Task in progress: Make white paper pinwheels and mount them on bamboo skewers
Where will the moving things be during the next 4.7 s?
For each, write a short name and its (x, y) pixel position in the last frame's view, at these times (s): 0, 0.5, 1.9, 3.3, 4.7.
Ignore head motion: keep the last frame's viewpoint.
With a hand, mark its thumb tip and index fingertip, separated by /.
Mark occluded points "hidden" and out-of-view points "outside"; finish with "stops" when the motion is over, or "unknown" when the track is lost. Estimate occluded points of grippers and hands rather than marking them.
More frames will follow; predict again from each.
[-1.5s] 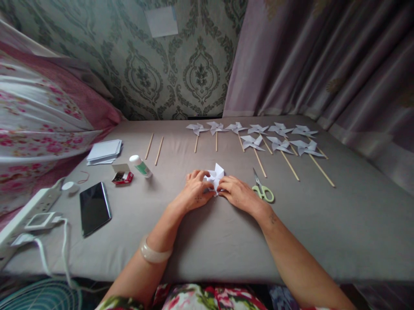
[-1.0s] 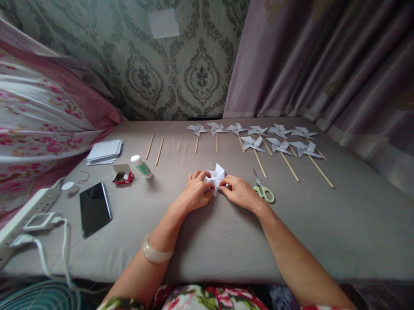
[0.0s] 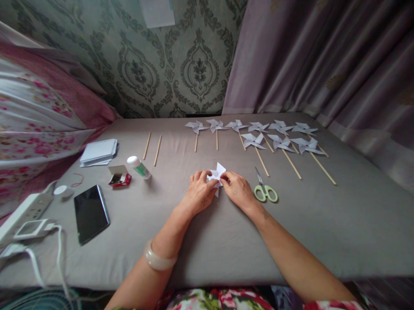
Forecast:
left hand: (215, 189)/(219, 183) (214, 189)/(220, 184) (215, 187)/(217, 185) (198, 171)/(201, 173) (116, 185)/(120, 184)
right hand: (222, 180)/(220, 180) (222, 180)/(219, 181) (222, 180)/(217, 181) (253, 163)/(248, 160) (241, 180)/(238, 176)

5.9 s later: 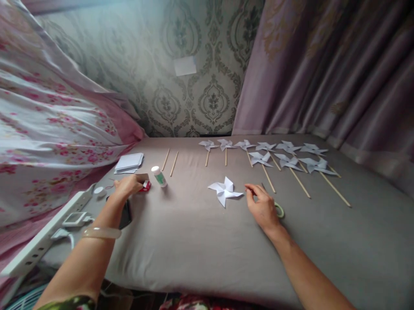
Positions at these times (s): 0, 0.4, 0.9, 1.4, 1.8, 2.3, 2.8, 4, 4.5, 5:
white paper pinwheel: (225, 190) (225, 190) (225, 190) (225, 190) (225, 190) (225, 190) (225, 190) (224, 181) stops
small metal thumbtack: hidden hidden hidden (132, 179) (210, 184) (223, 185) (225, 185) (238, 181) (228, 189) (226, 188)
left hand: (146, 187)/(145, 186) (141, 184)/(142, 185) (137, 182)/(139, 184) (137, 179)/(140, 182) (212, 184)/(210, 187) (224, 184)/(223, 188) (226, 182)/(226, 186) (222, 179)/(216, 178) (224, 184)/(218, 182) (227, 186)/(226, 185)
right hand: (249, 190)/(243, 187) (249, 191)/(243, 186) (249, 192)/(245, 188) (249, 191)/(245, 187) (240, 186)/(240, 187) (224, 187)/(221, 186) (227, 187)/(228, 188) (237, 183)/(237, 184) (230, 189)/(229, 190) (229, 188)/(228, 189)

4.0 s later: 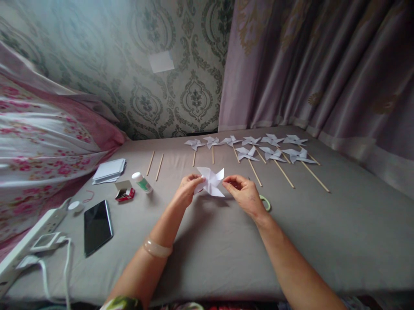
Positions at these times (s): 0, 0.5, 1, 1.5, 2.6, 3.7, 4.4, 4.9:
small metal thumbtack: (223, 181) (214, 190) stops
left hand: (208, 179)/(202, 179) (209, 185)/(204, 183) (212, 187)/(212, 186) (212, 187)/(213, 186) stops
right hand: (222, 183)/(223, 183) (216, 189)/(215, 191) stops

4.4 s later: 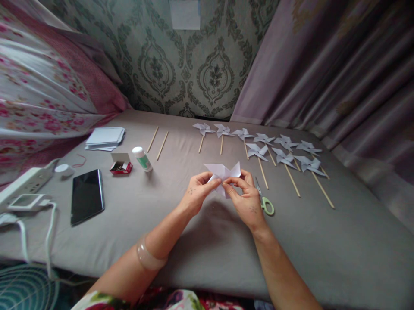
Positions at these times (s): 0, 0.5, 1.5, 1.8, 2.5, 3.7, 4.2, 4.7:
white paper pinwheel: (223, 177) (223, 176) (224, 176) (225, 177) (227, 179) (223, 184) stops
right hand: (224, 184)/(224, 184) (226, 184)/(225, 184) (226, 181)/(226, 179) (226, 181)/(236, 165) (227, 181)/(228, 177) (224, 183)/(223, 181) stops

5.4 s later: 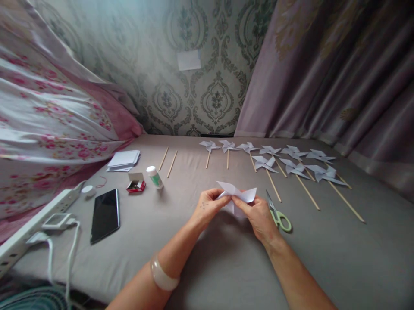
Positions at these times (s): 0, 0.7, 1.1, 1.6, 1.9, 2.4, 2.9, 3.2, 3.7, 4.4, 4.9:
white paper pinwheel: (234, 195) (233, 197) (229, 201) (229, 202) (228, 200) (239, 194) (275, 178) (292, 146) (270, 155) (269, 153) (273, 158)
bamboo skewer: (172, 164) (172, 164) (172, 164) (182, 161) (188, 159) (201, 155) (228, 171) (235, 165) (234, 168) (242, 161) (247, 158)
left hand: (234, 197)/(233, 196) (232, 196)/(231, 196) (178, 163)/(176, 159) unknown
right hand: (232, 196)/(232, 192) (232, 197)/(230, 193) (228, 204)/(225, 199) (228, 204)/(225, 200) (228, 204)/(224, 198) (240, 197)/(236, 191) (273, 182)/(275, 178) (285, 146)/(283, 148) (267, 150)/(264, 155) (269, 151)/(266, 156) (277, 152)/(272, 156)

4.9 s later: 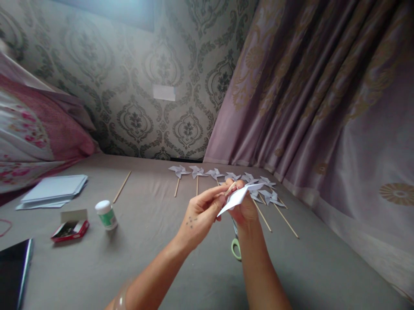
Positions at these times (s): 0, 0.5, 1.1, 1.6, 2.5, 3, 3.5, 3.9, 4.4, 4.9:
white paper pinwheel: (238, 196) (236, 196) (236, 197) (236, 197) (228, 186) (214, 184) (210, 187) (202, 189) (200, 192) (201, 193)
bamboo skewer: (219, 199) (218, 199) (219, 200) hidden hidden (200, 213) (200, 214) (197, 215) stops
left hand: (229, 197)/(232, 189) (229, 197)/(232, 191) (230, 198)/(233, 190) (229, 198)/(233, 190) (223, 196)/(227, 188) (211, 197)/(209, 198) (204, 197)/(205, 184) (200, 195)/(201, 189) (199, 197)/(201, 192) (200, 200)/(201, 196)
right hand: (241, 192)/(237, 193) (241, 193)/(236, 194) (241, 193)/(238, 193) (241, 192)/(238, 193) (230, 187)/(228, 179) (213, 187)/(213, 183) (209, 189)/(209, 184) (201, 193)/(200, 186) (199, 195)/(200, 191) (200, 197)/(202, 194)

